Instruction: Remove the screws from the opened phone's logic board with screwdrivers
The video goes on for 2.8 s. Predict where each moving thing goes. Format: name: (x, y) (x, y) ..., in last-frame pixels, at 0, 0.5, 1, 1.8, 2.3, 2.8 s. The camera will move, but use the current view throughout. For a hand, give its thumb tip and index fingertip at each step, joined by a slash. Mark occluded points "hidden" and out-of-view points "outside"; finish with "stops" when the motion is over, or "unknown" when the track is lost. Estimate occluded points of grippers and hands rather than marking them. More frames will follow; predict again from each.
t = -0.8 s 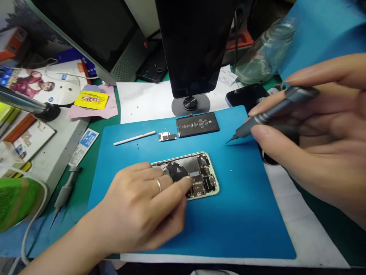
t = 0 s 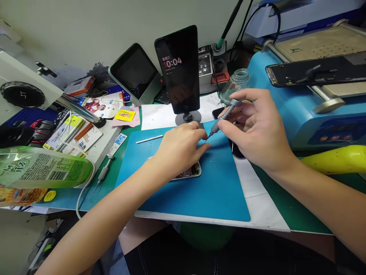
left hand: (205, 143)/(203, 141) (206, 145)/(204, 147) (201, 151)/(203, 153) (211, 159)/(208, 164) (211, 178)/(211, 184) (158, 226)/(161, 240)
right hand: (219, 124)/(229, 99) (221, 123)/(229, 98) (223, 122)/(230, 96) (221, 125)/(228, 98) (221, 124)/(228, 97) (213, 130)/(222, 99)

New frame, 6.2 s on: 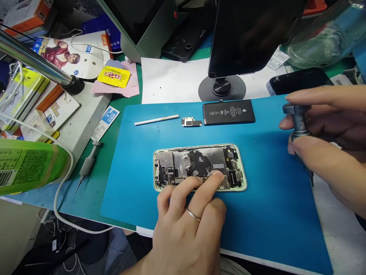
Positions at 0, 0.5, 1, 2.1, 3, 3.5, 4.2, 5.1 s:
fine-tipped grey screwdriver: hidden (232, 163) (230, 160) (262, 145) hidden hidden outside outside
left hand: (207, 206)/(220, 210) (202, 209)/(214, 210) (202, 205)/(215, 209) (201, 207)/(218, 214) (173, 274)/outside (131, 192)/(141, 193) (139, 193)/(147, 194) (139, 193)/(148, 194)

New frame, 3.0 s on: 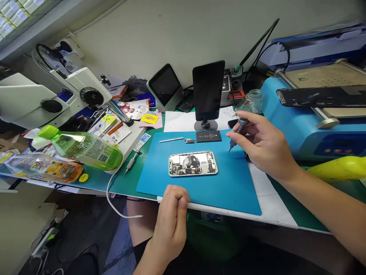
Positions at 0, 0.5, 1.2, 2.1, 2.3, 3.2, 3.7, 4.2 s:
fine-tipped grey screwdriver: (238, 133) (265, 192) (227, 219) (219, 214) (220, 215) (221, 203) (221, 197) (220, 232)
left hand: (179, 198)/(186, 207) (159, 170)/(163, 174) (162, 172)/(165, 176) stops
right hand: (230, 137)/(234, 112) (264, 187)/(272, 181) (225, 228)/(222, 209) (234, 165)/(218, 171) (237, 169)/(222, 172) unknown

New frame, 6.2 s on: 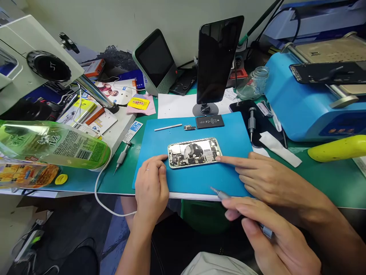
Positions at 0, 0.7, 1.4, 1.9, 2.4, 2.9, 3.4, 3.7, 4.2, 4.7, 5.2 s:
fine-tipped grey screwdriver: (240, 210) (229, 184) (217, 196) (215, 194) (268, 159) (280, 155) (282, 162) (273, 162) (234, 152) stops
right hand: (240, 195)/(225, 187) (235, 183)/(220, 169) (235, 209)/(220, 189) (226, 214)/(217, 198) (277, 151)/(276, 144) (291, 144)/(278, 140) (295, 146)/(283, 142) (276, 157)/(286, 142) (235, 155)/(233, 137) (233, 155)/(231, 138) (232, 156)/(227, 136)

